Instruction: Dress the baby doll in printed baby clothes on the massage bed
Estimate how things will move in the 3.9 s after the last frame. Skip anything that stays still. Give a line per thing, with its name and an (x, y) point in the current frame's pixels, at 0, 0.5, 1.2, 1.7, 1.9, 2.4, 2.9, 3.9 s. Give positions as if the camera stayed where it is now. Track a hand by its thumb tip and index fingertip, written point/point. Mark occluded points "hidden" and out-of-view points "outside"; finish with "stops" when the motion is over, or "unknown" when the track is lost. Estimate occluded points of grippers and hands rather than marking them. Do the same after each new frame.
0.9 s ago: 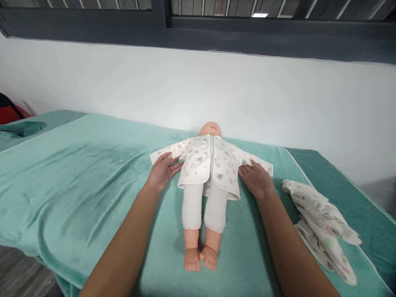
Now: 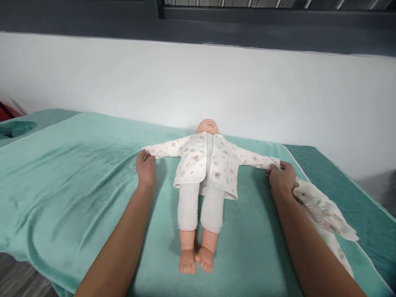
white printed baby jacket: (207, 161) (178, 174) (178, 174) (178, 174) (178, 174) (178, 174) (178, 174) hidden
white printed baby pants: (323, 214) (323, 214) (324, 236) (224, 242) (220, 265) (211, 249) hidden hidden
right hand: (269, 164)/(273, 160) (246, 166)/(250, 157) (309, 203)/(313, 202) (241, 188)/(232, 182) (228, 187)/(223, 185) (269, 187)/(269, 182) (250, 184)/(237, 173) unknown

